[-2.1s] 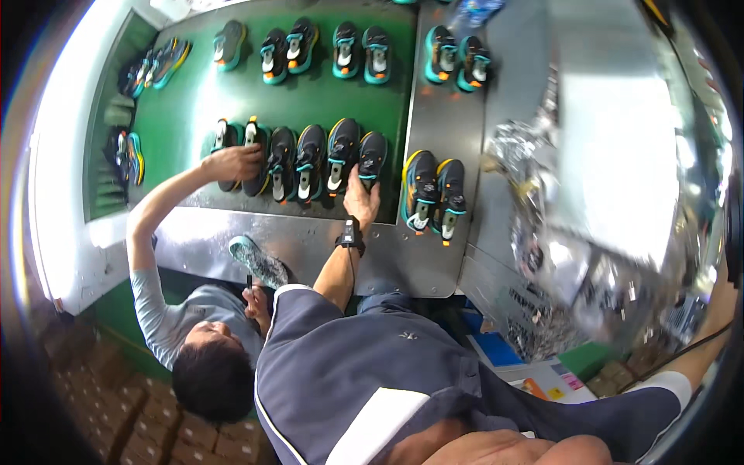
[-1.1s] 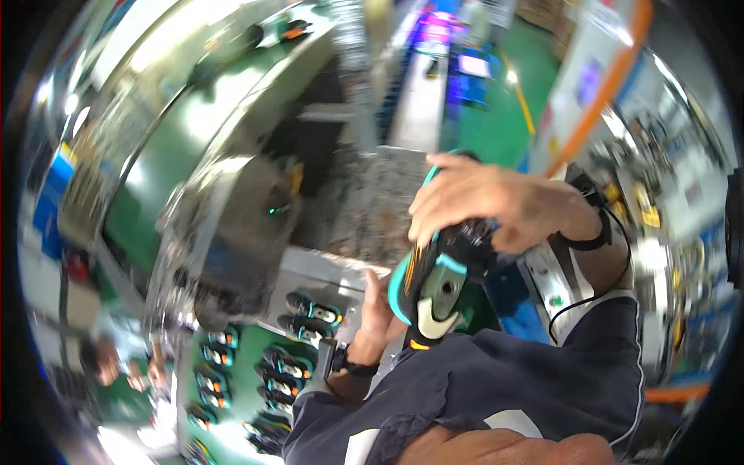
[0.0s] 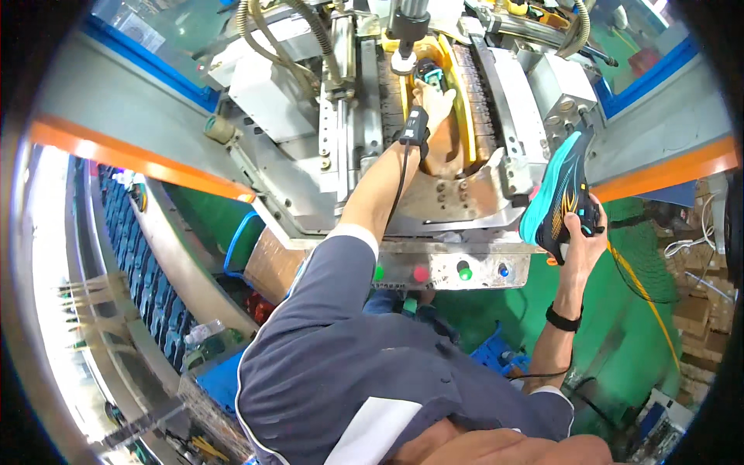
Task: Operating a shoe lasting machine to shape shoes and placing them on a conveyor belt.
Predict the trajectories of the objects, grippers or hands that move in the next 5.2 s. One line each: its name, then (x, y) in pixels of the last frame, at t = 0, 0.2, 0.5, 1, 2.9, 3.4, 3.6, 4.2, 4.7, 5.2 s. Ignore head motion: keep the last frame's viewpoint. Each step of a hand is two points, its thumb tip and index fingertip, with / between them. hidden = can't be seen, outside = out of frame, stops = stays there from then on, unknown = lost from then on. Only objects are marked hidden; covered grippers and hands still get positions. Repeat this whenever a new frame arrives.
black sneaker with teal and yellow sole: (563, 198) (554, 135) (444, 85) (398, 92) hidden hidden hidden (555, 126) (447, 77) (313, 229)
black sneaker with teal and yellow sole: (430, 79) (422, 90) (369, 160) (271, 326) (328, 447) hidden hidden hidden hidden hidden
black sneaker with teal and yellow sole: hidden hidden hidden hidden (144, 446) outside outside (565, 230) (595, 215) (442, 90)
left hand: (448, 94)/(419, 83) (424, 92)/(417, 90) (350, 182)/(352, 165) (278, 353)/(274, 343) (330, 438)/(335, 450) outside/(241, 452) (264, 440)/(247, 419) (525, 213)/(505, 177) (454, 93)/(432, 84) (317, 275)/(308, 247)
right hand: (571, 210)/(588, 193) (565, 138)/(582, 128) (445, 62)/(464, 64) (391, 103)/(396, 85) (137, 457)/(131, 445) outside (239, 462)/(194, 449) (561, 241)/(572, 218) (601, 226)/(617, 210) (443, 74)/(459, 72)

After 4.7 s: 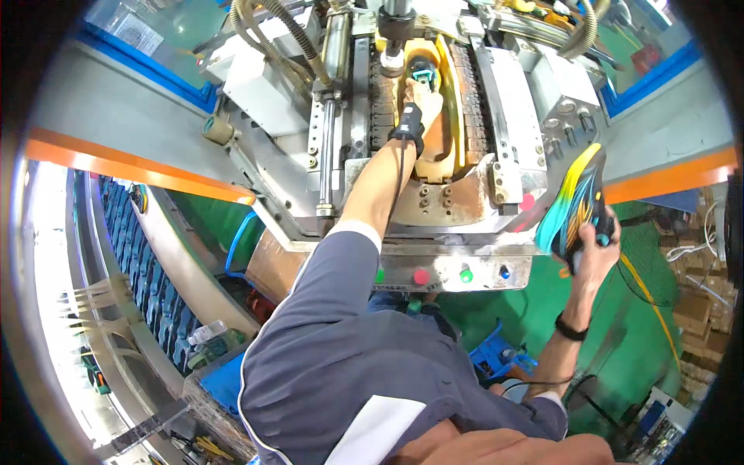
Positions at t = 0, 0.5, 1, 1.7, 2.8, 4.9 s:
black sneaker with teal and yellow sole: (423, 77) (286, 236) (283, 356) (321, 459) outside outside
black sneaker with teal and yellow sole: (577, 207) (419, 89) (383, 121) hidden hidden (441, 99)
left hand: (431, 92)/(409, 85) (297, 278)/(290, 252) (309, 354)/(304, 343) (334, 447)/(334, 444) (316, 461)/(321, 464) (447, 107)/(429, 98)
right hand: (584, 218)/(602, 201) (418, 74)/(435, 70) (358, 229)/(351, 226) (357, 236)/(354, 229) unknown

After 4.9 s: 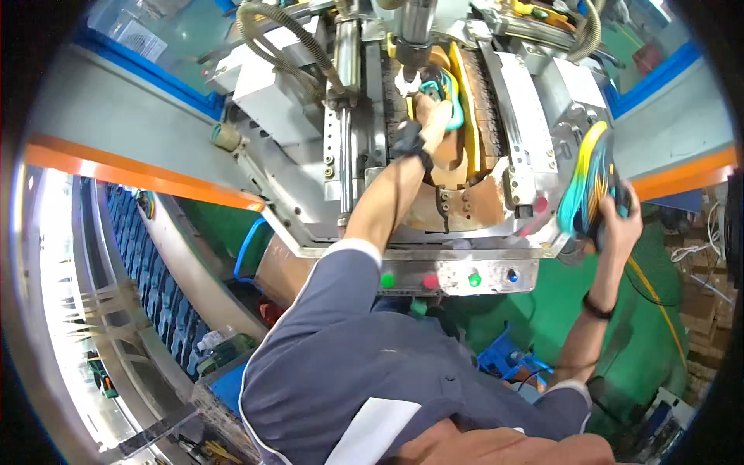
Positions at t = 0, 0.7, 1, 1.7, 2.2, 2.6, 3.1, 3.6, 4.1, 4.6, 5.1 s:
black sneaker with teal and yellow sole: (441, 96) (282, 314) (308, 344) (319, 453) (312, 462) (324, 461) stops
black sneaker with teal and yellow sole: (591, 186) (449, 94) (472, 82) (472, 82) (472, 82) (472, 82) (472, 82) (472, 82) (472, 82) (461, 90) (385, 240)
black sneaker with teal and yellow sole: hidden hidden hidden hidden hidden hidden outside (293, 430) (540, 238) (591, 202) (477, 116)
left hand: (446, 103)/(428, 95) (285, 349)/(276, 331) (314, 368)/(310, 359) (328, 457)/(328, 455) (313, 461)/outside outside outside (294, 438)/(297, 407) (540, 245)/(525, 209) (478, 114)/(459, 98) (357, 271)/(350, 242)
right hand: (606, 197)/(620, 182) (428, 86)/(441, 76) (369, 242)/(366, 238) (170, 413)/(164, 414) unknown

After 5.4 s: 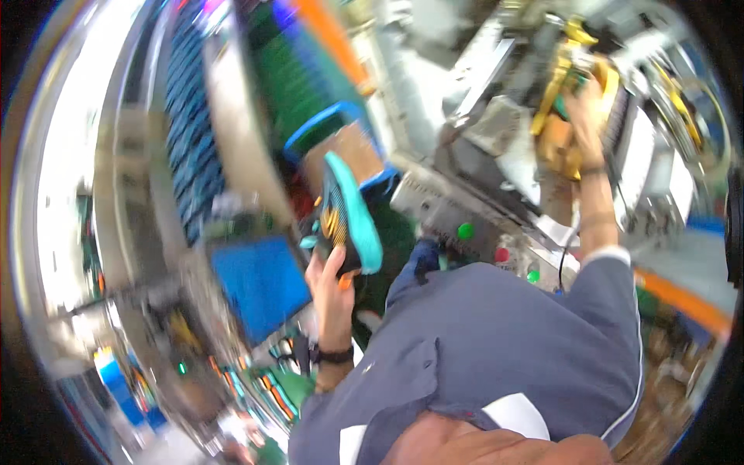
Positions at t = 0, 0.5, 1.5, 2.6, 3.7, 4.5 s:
black sneaker with teal and yellow sole: (344, 216) (333, 339) (289, 371) hidden hidden hidden
black sneaker with teal and yellow sole: (574, 91) (578, 107) hidden hidden (603, 110) (355, 235)
black sneaker with teal and yellow sole: hidden hidden (138, 370) (264, 327) (668, 243) (592, 102)
left hand: (337, 251)/(334, 236) (371, 331)/(346, 319) (306, 356)/(305, 367) (279, 324)/(271, 311) (611, 116)/(598, 103) (339, 273)/(333, 250)
right hand: (564, 83)/(578, 75) (457, 183)/(453, 176) (137, 379)/(128, 380) (256, 363)/(225, 353) (670, 259)/(679, 259) (586, 103)/(594, 91)

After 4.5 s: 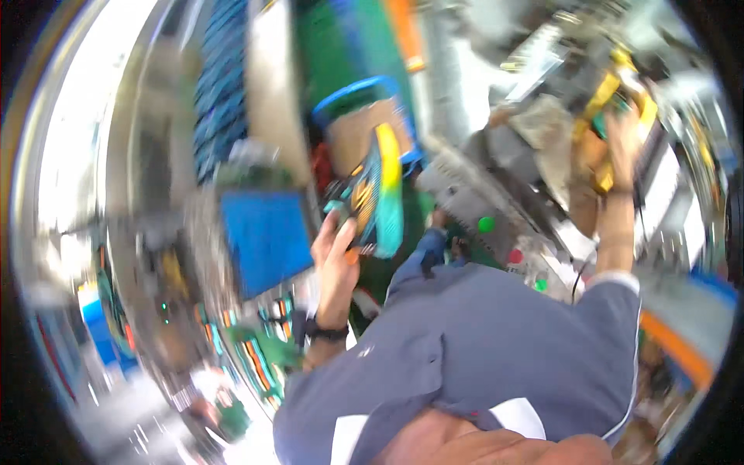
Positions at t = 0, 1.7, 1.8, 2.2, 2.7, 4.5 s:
black sneaker with teal and yellow sole: (372, 195) (239, 333) stops
black sneaker with teal and yellow sole: (611, 114) hidden hidden hidden hidden (400, 235)
black sneaker with teal and yellow sole: hidden (127, 358) (139, 364) (206, 386) (332, 327) (628, 128)
left hand: (352, 225)/(348, 206) (258, 326)/(256, 337) (259, 330)/(259, 335) (258, 352)/(257, 339) (317, 328)/(338, 287) (403, 269)/(395, 241)
right hand: (607, 114)/(615, 105) (114, 333)/(112, 321) unknown

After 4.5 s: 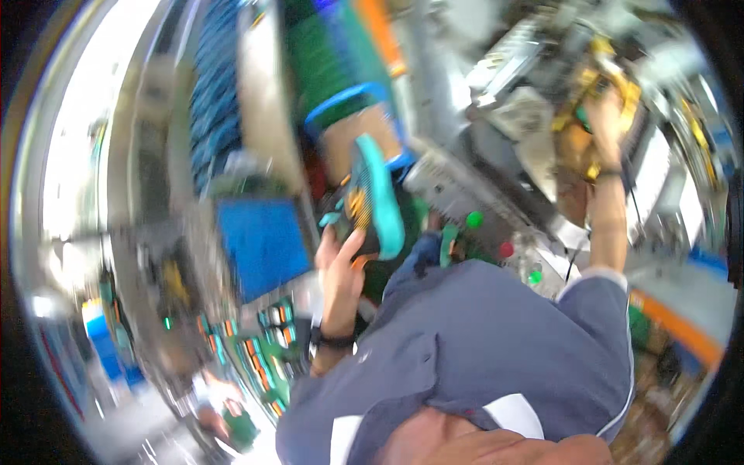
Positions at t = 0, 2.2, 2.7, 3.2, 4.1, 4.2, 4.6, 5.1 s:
black sneaker with teal and yellow sole: (370, 200) (287, 336) stops
black sneaker with teal and yellow sole: (598, 93) hidden hidden (675, 249) (634, 187) (621, 185) (414, 189) (356, 319)
black sneaker with teal and yellow sole: hidden hidden (197, 338) (491, 248) (676, 224) (653, 173) (619, 145) (625, 160)
left hand: (373, 227)/(366, 206) (281, 326)/(271, 332) (285, 325)/(235, 324) (471, 244)/(474, 197) (614, 177)/(611, 170) (579, 182)/(579, 163) (374, 225)/(366, 198) (372, 305)/(364, 291)

